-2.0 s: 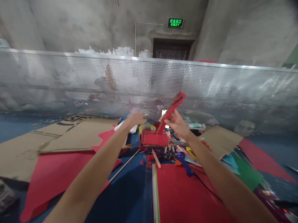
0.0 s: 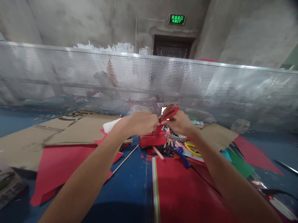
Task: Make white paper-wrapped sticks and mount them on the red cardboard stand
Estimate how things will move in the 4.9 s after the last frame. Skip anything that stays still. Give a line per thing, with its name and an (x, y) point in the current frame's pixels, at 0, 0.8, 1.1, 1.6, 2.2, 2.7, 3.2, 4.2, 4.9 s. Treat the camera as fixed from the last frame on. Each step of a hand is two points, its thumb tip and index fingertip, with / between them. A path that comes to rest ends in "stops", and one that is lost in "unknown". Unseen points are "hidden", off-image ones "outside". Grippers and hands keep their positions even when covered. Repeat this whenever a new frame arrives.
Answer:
white paper-wrapped stick: (111, 126) (108, 124) (113, 127) (113, 123) (113, 124) (115, 114) (115, 114) (151, 110) (154, 109)
left hand: (153, 126)/(151, 132) (153, 124)/(154, 128) (155, 124)/(158, 126) (152, 122)/(154, 125) (155, 121)/(153, 125) (148, 115)/(147, 119) (154, 117)/(150, 117) (151, 114)/(155, 103) (155, 114)/(158, 104)
right hand: (160, 122)/(159, 123) (166, 120)/(163, 120) (166, 120)/(164, 120) (162, 119)/(161, 120) (161, 119)/(160, 120) (160, 116)/(159, 114) (158, 116)/(156, 115) (164, 111)/(166, 112) (165, 110)/(165, 110)

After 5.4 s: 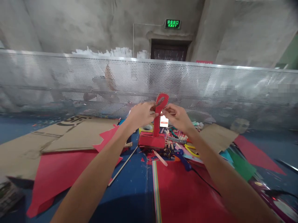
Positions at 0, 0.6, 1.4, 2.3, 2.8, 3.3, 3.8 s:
red cardboard stand: (156, 129) (156, 128) (155, 128) (168, 110) (150, 114) stops
white paper-wrapped stick: (153, 112) (152, 110) (146, 110) (161, 92) (143, 99) stops
yellow tape roll: (145, 129) (145, 129) (145, 129) (147, 134) (142, 139) stops
left hand: (158, 114)/(158, 109) (155, 113)/(154, 107) (142, 109)/(140, 115) (142, 140)/(144, 136) (134, 145)/(138, 142) (135, 145)/(138, 142) (136, 143)/(139, 142)
right hand: (164, 112)/(163, 113) (168, 127)/(164, 121) (155, 123)/(152, 120) (169, 104)/(168, 102) (151, 110)/(149, 108) (150, 112)/(149, 111) (151, 115)/(149, 113)

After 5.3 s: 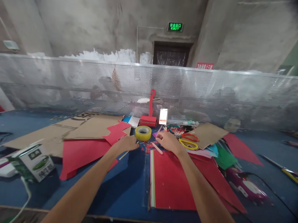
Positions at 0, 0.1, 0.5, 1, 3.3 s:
bare wooden stick: (126, 153) (122, 148) (144, 148) (144, 147) (142, 149)
left hand: (137, 144)/(135, 145) (135, 143)/(132, 147) (148, 135)/(145, 142) (146, 136)/(145, 135) (148, 139)/(145, 140)
right hand: (157, 139)/(157, 139) (159, 139)/(158, 139) (141, 146)/(143, 144) (141, 148)/(143, 144) unknown

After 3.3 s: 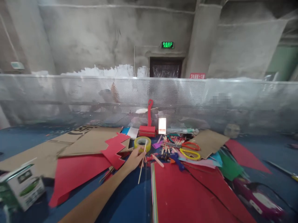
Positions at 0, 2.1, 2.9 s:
bare wooden stick: (142, 162) (144, 160) (142, 169)
left hand: (148, 151)/(146, 151) (147, 149)/(147, 150) (148, 160)/(150, 153)

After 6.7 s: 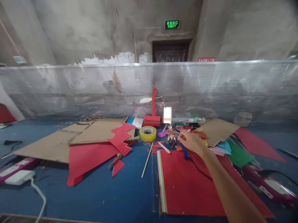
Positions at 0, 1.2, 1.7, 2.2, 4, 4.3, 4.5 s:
bare wooden stick: (148, 160) (148, 160) (148, 160) (148, 160) (143, 149) (144, 146) (145, 144)
blue hot glue gun: (183, 149) (183, 149) (183, 149) (183, 149) (183, 131) (183, 128) (181, 129)
right hand: (179, 138)/(181, 140) (181, 140)/(183, 142) (180, 148)/(183, 143) (180, 148)/(183, 144) (182, 133)/(185, 133) (185, 126)/(185, 129) (182, 127)/(183, 130)

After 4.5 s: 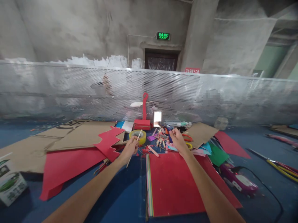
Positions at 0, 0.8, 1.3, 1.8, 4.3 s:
bare wooden stick: (134, 149) (141, 149) (142, 149) (149, 143) (147, 149)
blue hot glue gun: (169, 133) (152, 139) (158, 136) (170, 131) hidden
left hand: (140, 141)/(139, 140) (149, 137)/(147, 137) (147, 135)/(145, 142) (158, 131)/(154, 134) (153, 140)/(152, 148)
right hand: (170, 131)/(171, 134) (152, 137)/(157, 141) (156, 134)/(160, 138) (170, 129)/(175, 132) unknown

